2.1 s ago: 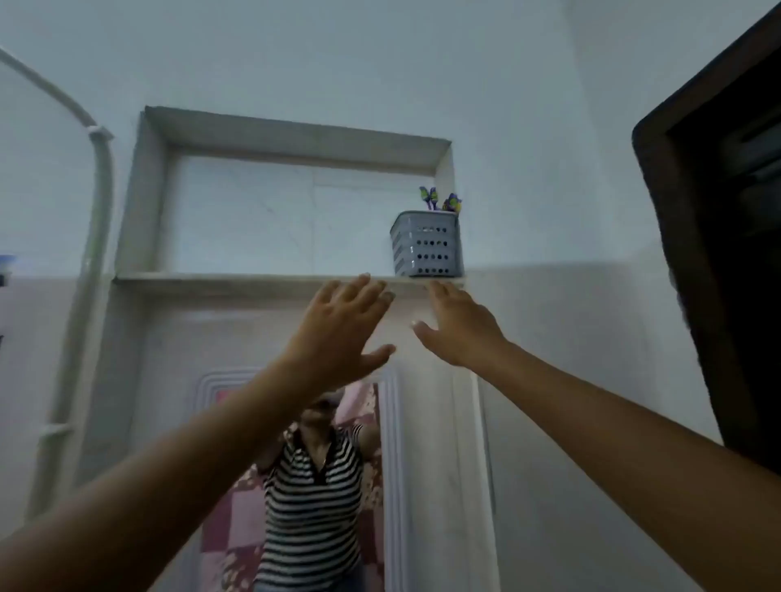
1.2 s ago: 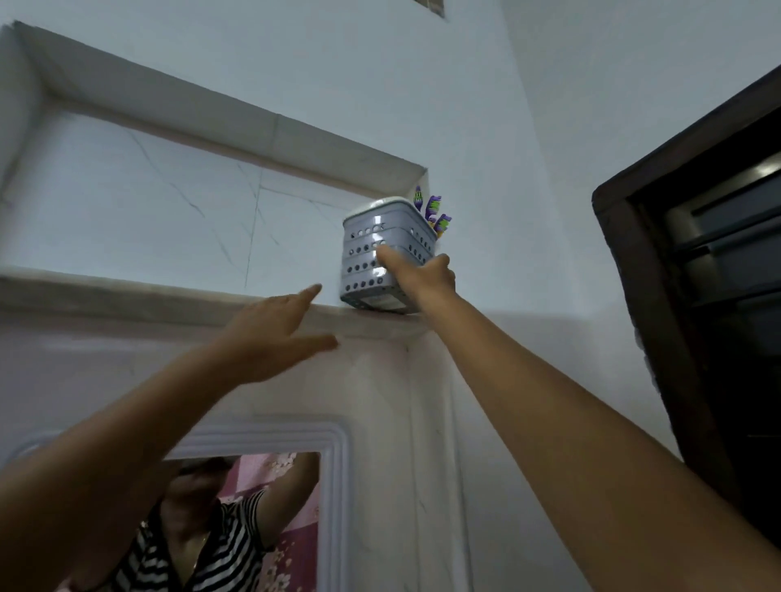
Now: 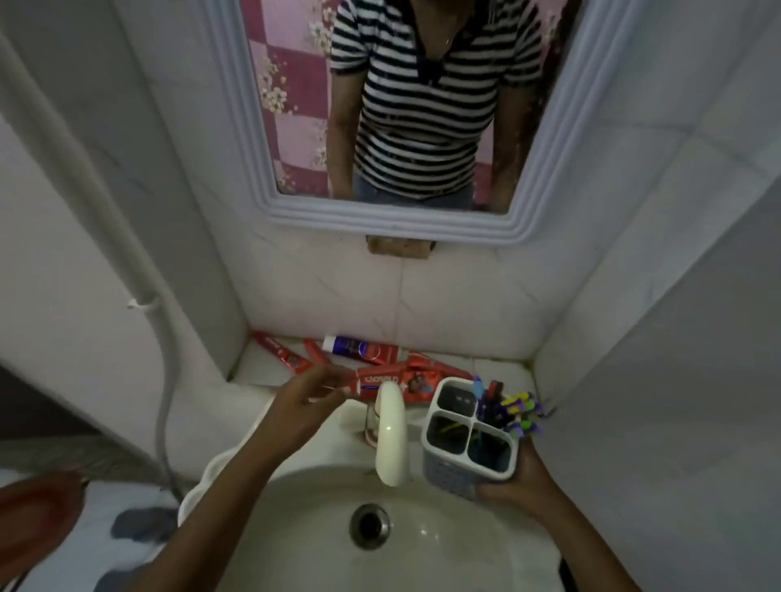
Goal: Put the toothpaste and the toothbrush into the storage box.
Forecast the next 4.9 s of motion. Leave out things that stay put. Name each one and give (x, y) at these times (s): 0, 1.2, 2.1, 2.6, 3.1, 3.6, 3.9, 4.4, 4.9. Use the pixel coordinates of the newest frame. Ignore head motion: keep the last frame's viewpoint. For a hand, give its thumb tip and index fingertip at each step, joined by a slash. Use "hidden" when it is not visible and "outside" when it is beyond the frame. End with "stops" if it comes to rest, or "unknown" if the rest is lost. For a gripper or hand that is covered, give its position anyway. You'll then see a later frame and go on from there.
large red Closeup toothpaste tube: (397, 382) (431, 307) (441, 396) (442, 398) (443, 395) (452, 378) (442, 390) (443, 393) (448, 400)
red toothpaste tube with white cap: (364, 350) (364, 350) (364, 350) (381, 355) (392, 317) (443, 418) (433, 440) stops
slim red toothbrush pack: hidden (387, 374) (387, 374) (387, 374) (387, 374) (387, 374) (387, 374) (400, 363) (449, 351)
left hand: (346, 392)/(354, 378) (435, 312)/(434, 314) (408, 359)/(420, 344) (375, 366)/(372, 352) (394, 326)/(392, 313) (444, 412)/(452, 405) (406, 352)/(411, 357) (387, 371)/(384, 365) (451, 373)/(453, 350)
right hand: (473, 510)/(488, 442) (470, 486)/(474, 438) (468, 488)/(472, 435) (469, 488)/(471, 438) (466, 485)/(470, 434) stops

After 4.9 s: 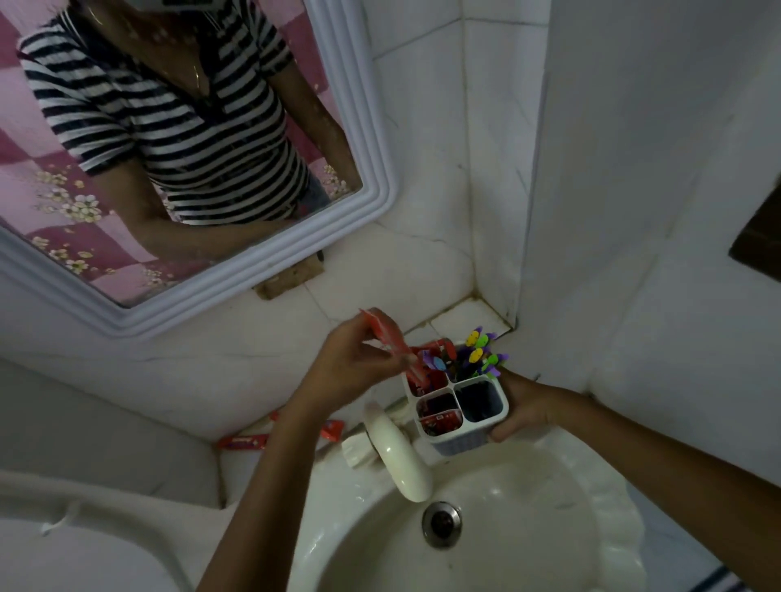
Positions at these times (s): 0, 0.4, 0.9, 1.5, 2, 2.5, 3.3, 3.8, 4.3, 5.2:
slim red toothbrush pack: (395, 343) (414, 380) (436, 411) (441, 412) (436, 410) (436, 408) (440, 407) stops
long red toothbrush pack: (406, 354) (406, 354) (406, 354) (403, 351) (386, 356) (404, 372) (423, 399) stops
small red toothpaste tube: (325, 428) (325, 428) (325, 428) (325, 428) (325, 428) (325, 428) (325, 428) (315, 427) (379, 313) (487, 413)
small red tube with white lettering: (248, 441) (248, 441) (248, 441) (248, 441) (248, 441) (248, 441) (248, 441) (248, 441) (248, 441) (269, 448)
left hand: (411, 360)/(399, 339) (415, 386)/(415, 370) (383, 339)/(385, 332) (383, 360)/(377, 361) (371, 364)/(369, 350) (391, 368)/(391, 353) (410, 372)/(401, 361) (331, 458)/(325, 446) (360, 299)/(348, 293) (270, 466)/(281, 449)

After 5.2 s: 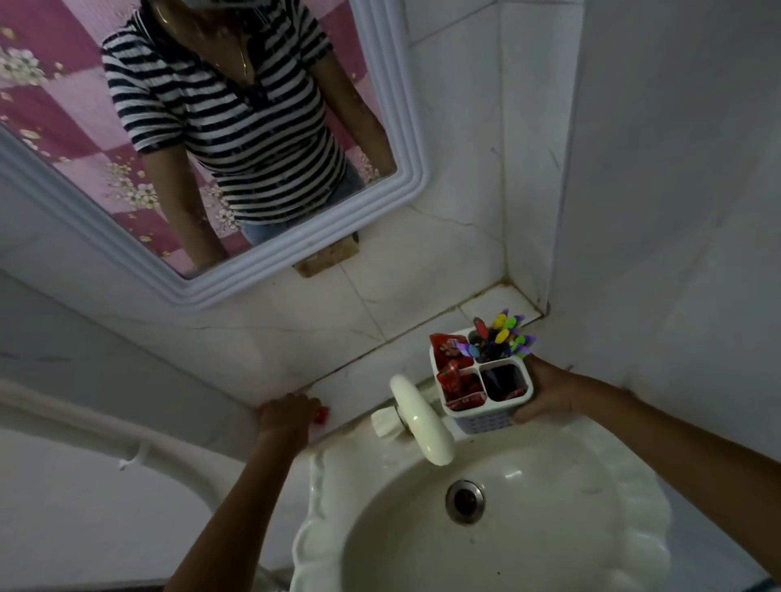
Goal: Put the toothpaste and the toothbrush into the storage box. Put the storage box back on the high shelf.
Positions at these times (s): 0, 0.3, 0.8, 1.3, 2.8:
gray perforated storage box: (481, 382) (481, 381) (485, 388) (500, 365) hidden
large red Closeup toothpaste tube: (449, 349) (449, 349) (462, 362) (477, 309) hidden
red toothpaste tube with white cap: (466, 400) (465, 400) (463, 399) (473, 361) hidden
slim red toothbrush pack: (467, 385) (468, 385) (467, 385) (483, 347) hidden
long red toothbrush pack: (450, 377) (450, 376) (449, 382) (466, 337) hidden
small red toothpaste tube: (512, 392) (514, 392) (511, 392) (520, 369) hidden
small red tube with white lettering: (305, 415) (351, 400) (500, 350) (534, 359) hidden
left hand: (305, 432)/(316, 418) (329, 384)/(332, 386) (493, 330)/(492, 319) (450, 324)/(445, 315) unknown
right hand: (512, 425)/(493, 366) (513, 423)/(492, 369) (510, 427)/(495, 366) (514, 411)/(518, 340) unknown

